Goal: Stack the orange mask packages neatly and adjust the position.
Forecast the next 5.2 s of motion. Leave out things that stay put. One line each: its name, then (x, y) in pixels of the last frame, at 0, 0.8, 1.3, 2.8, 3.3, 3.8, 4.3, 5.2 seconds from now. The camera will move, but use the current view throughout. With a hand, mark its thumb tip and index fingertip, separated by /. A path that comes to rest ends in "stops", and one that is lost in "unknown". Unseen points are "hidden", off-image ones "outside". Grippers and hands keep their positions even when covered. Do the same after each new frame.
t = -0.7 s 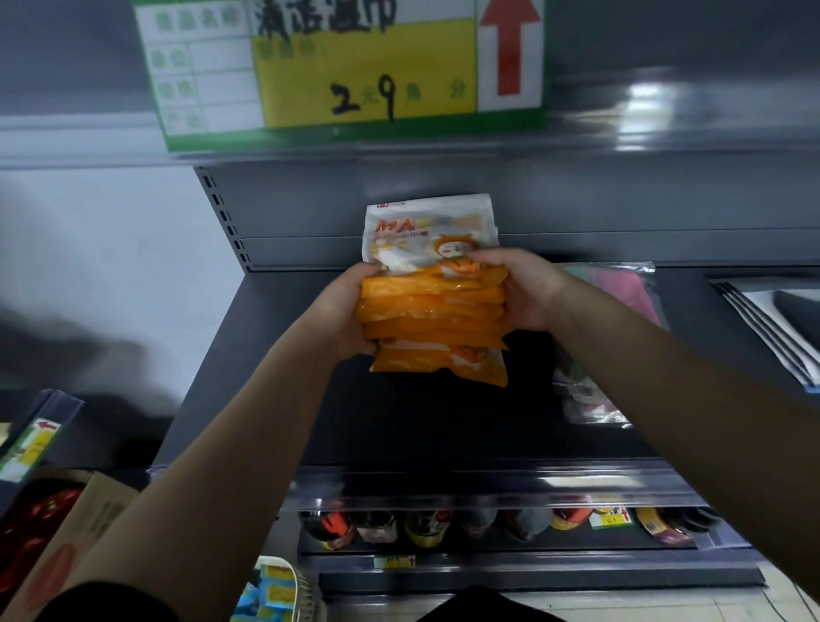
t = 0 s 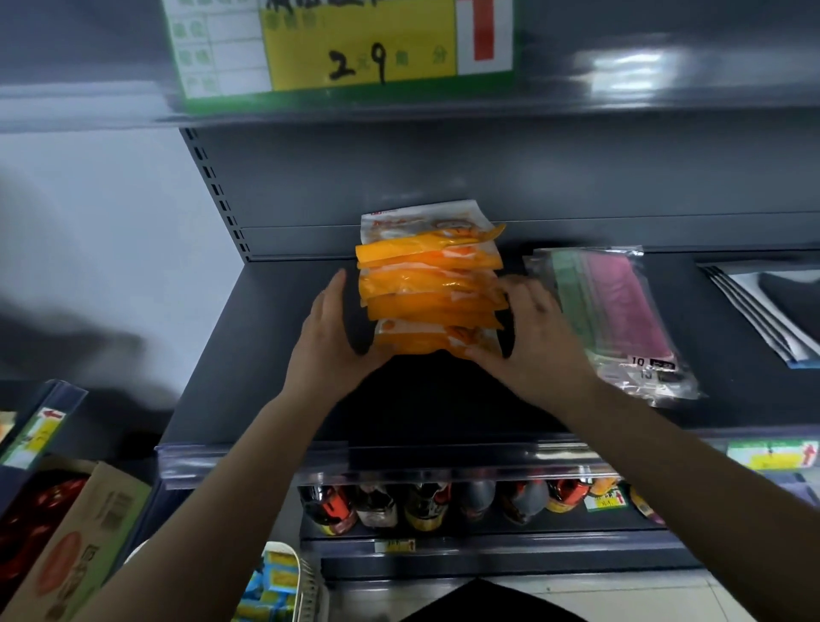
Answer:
stack of orange mask packages: (430, 280) (435, 272) (430, 271) (437, 275) (448, 273) (430, 274) stops
pink and green mask packages: (612, 321) (612, 321) (612, 321) (612, 321) (627, 318) (624, 319) (613, 302) (637, 301)
stack of black mask packages: (776, 309) (776, 309) (776, 309) (776, 309) (776, 309) (776, 309) (776, 309) outside
left hand: (401, 340)/(340, 267) (420, 298)/(373, 213) (422, 299)/(353, 216) (389, 225)/(369, 214) (451, 260)/(449, 212) (608, 371)/(555, 303) (598, 382)/(561, 317) outside/(810, 299)
right hand: (460, 340)/(488, 280) (453, 359)/(442, 359) (471, 301)/(491, 280) (480, 222)/(485, 211) (522, 265)/(533, 226) (627, 367)/(632, 295) (633, 380)/(624, 295) outside

